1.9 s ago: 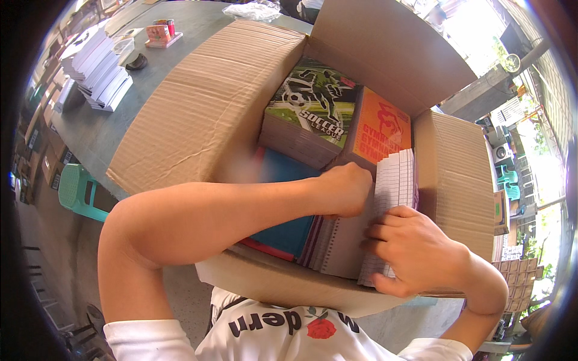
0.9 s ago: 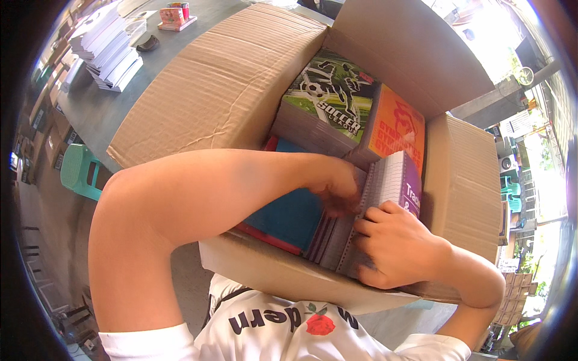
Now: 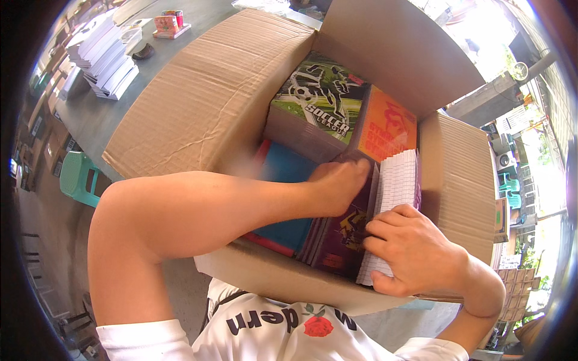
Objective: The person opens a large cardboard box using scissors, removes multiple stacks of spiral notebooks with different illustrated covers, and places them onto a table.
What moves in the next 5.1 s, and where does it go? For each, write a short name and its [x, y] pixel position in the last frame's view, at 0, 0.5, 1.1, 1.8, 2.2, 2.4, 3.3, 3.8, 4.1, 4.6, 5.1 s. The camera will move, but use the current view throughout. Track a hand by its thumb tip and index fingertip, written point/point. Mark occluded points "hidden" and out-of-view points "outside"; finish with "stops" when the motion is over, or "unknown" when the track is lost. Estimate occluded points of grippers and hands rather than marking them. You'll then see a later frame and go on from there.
stack of purple Track & Field notebooks: [394, 212] [389, 223] [380, 166] [140, 95] [143, 82] stops
stack of purple Track & Field notebooks: [341, 233] [341, 233] [341, 233] [341, 233] [341, 233] [341, 233] [361, 228] [357, 226] [358, 226] [378, 245] [379, 191]
folded blue plastic sheet: [284, 180] [284, 180] [284, 180] [284, 180] [284, 180] [284, 180] [288, 194] [289, 197] [292, 199] stops
left hand: [349, 204]/[348, 183] [354, 238]/[354, 241] [367, 200]/[374, 171] [144, 104]/[147, 104] [143, 94]/[143, 91] [143, 87]/[138, 79] [259, 190]/[296, 192] [246, 194]/[282, 194] [257, 198]/[280, 197] [380, 237]/[367, 232] [364, 213]/[363, 155]
right hand: [378, 277]/[378, 249] [437, 284]/[437, 259] [429, 314]/[434, 282] [353, 261]/[358, 245] [356, 268]/[359, 251] [350, 277]/[356, 265] [330, 216]/[336, 210] [323, 221]/[331, 214] [318, 222]/[325, 214] [382, 199]/[372, 182] [437, 188]/[492, 115]

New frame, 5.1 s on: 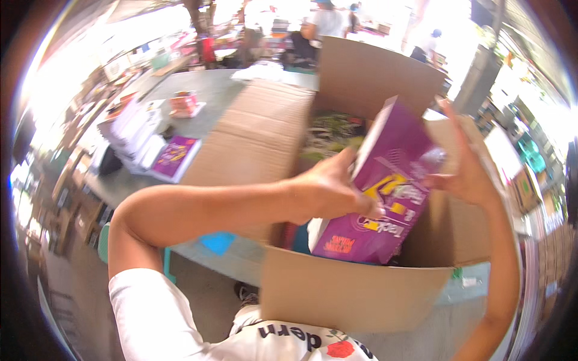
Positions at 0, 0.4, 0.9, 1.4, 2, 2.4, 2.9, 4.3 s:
stack of purple Track & Field notebooks: [379, 190] [146, 73] [175, 145] [176, 152] [169, 153] stops
stack of green Soccer League notebooks: [334, 135] [334, 135] [334, 135] [334, 135] [334, 135] [334, 135] [334, 135] [347, 147]
left hand: [375, 207]/[366, 174] [106, 67]/[113, 50] [166, 141]/[173, 139] [170, 147]/[165, 140] [178, 147]/[180, 135] [241, 162]/[252, 148] [292, 270]/[285, 248] [300, 271]/[291, 256]
right hand: [424, 176]/[443, 106] [173, 71]/[197, 64] [181, 156]/[182, 157] [177, 156]/[180, 161] [76, 225]/[69, 201] [185, 293]/[181, 253] [340, 236]/[362, 231] [318, 185]/[315, 181]

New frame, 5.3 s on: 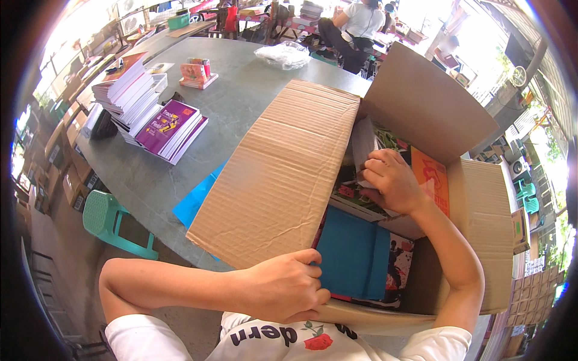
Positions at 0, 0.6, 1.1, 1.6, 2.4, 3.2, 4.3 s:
stack of green Soccer League notebooks: [381, 162] [391, 154] [395, 159] [388, 157] [166, 98] [156, 115] [156, 115]
stack of green Soccer League notebooks: [357, 194] [357, 194] [357, 194] [357, 194] [357, 194] [357, 194] [363, 163]
left hand: [317, 316]/[304, 300] [313, 314]/[300, 303] [385, 127]/[373, 156] [391, 147]/[384, 147] [112, 115]/[128, 116] [149, 143]/[156, 131] [349, 207]/[381, 186]
right hand: [368, 192]/[365, 177] [393, 169]/[392, 156] [391, 168]/[394, 147] [435, 203]/[431, 194] [176, 83]/[178, 90] outside/[260, 0] [322, 334]/[337, 308]

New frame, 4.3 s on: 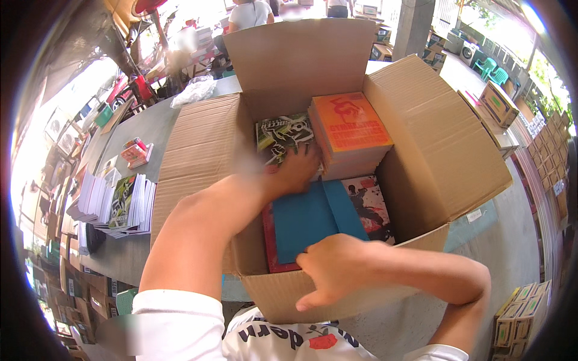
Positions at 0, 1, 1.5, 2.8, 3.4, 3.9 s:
stack of green Soccer League notebooks: [284, 140] [288, 141] [221, 47] [115, 196] stops
left hand: [302, 182]/[316, 148] [245, 109]/[237, 101] [138, 124]/[157, 128] [57, 294]/[55, 291] [323, 123]/[324, 138] [310, 139]/[310, 134]
right hand: [308, 301]/[320, 272] [296, 147]/[295, 153] [352, 4]/[336, 20] [128, 148]/[129, 126] [392, 264]/[403, 237] [384, 253]/[393, 229]

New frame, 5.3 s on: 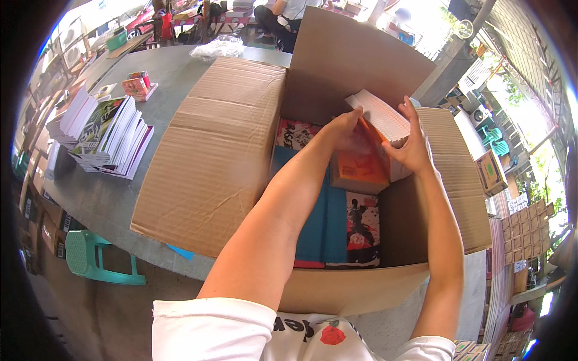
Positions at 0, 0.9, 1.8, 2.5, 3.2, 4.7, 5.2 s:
stack of orange Gymnastics notebooks: [381, 126] [352, 108] [101, 116] [97, 132] stops
stack of orange Gymnastics notebooks: [361, 167] [361, 167] [361, 167] [361, 167] [353, 151] [418, 128] hidden
left hand: [364, 115]/[364, 131] [338, 70]/[346, 76] [84, 135]/[85, 133] [344, 179]/[361, 155] [340, 176]/[358, 160] [371, 125]/[384, 83] unknown
right hand: [382, 143]/[401, 99] [415, 106]/[379, 105] [118, 94]/[145, 92] [364, 300]/[375, 268] [345, 285]/[366, 269] [436, 195]/[494, 150] outside

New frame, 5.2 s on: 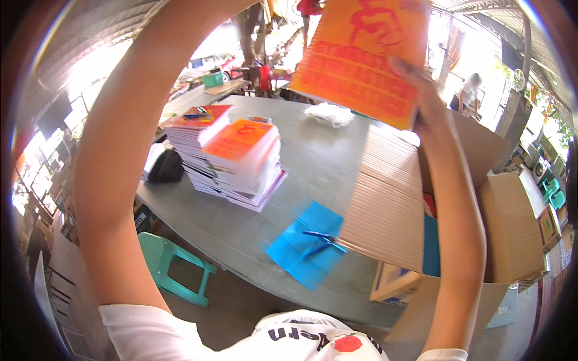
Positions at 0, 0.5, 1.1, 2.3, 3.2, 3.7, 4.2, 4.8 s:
stack of orange Gymnastics notebooks: [363, 54] [232, 127] [234, 128] [242, 127] [250, 128] stops
folded blue plastic sheet: [431, 244] [431, 244] [431, 244] [431, 244] [431, 244] [431, 244] [425, 244] [485, 210]
blue-handled cutting pliers: [322, 241] [322, 241] [322, 241] [322, 241] [322, 241] [322, 241] [322, 241] [292, 220]
blue-handled cutting pliers: [196, 114] [196, 114] [196, 114] [229, 115] [223, 115] stops
left hand: outside [127, 147]/[120, 131] [183, 143]/[181, 135] [210, 116]/[213, 108] [341, 209]/[349, 205] [368, 313]/[366, 298] [306, 215]/[305, 216] [289, 226]/[285, 221]
right hand: [387, 59]/[383, 57] [256, 118]/[256, 128] [267, 79]/[276, 85] [248, 122]/[271, 112] [468, 313]/[486, 276] [511, 309]/[515, 302] [453, 243]/[455, 241] [513, 215]/[511, 207]

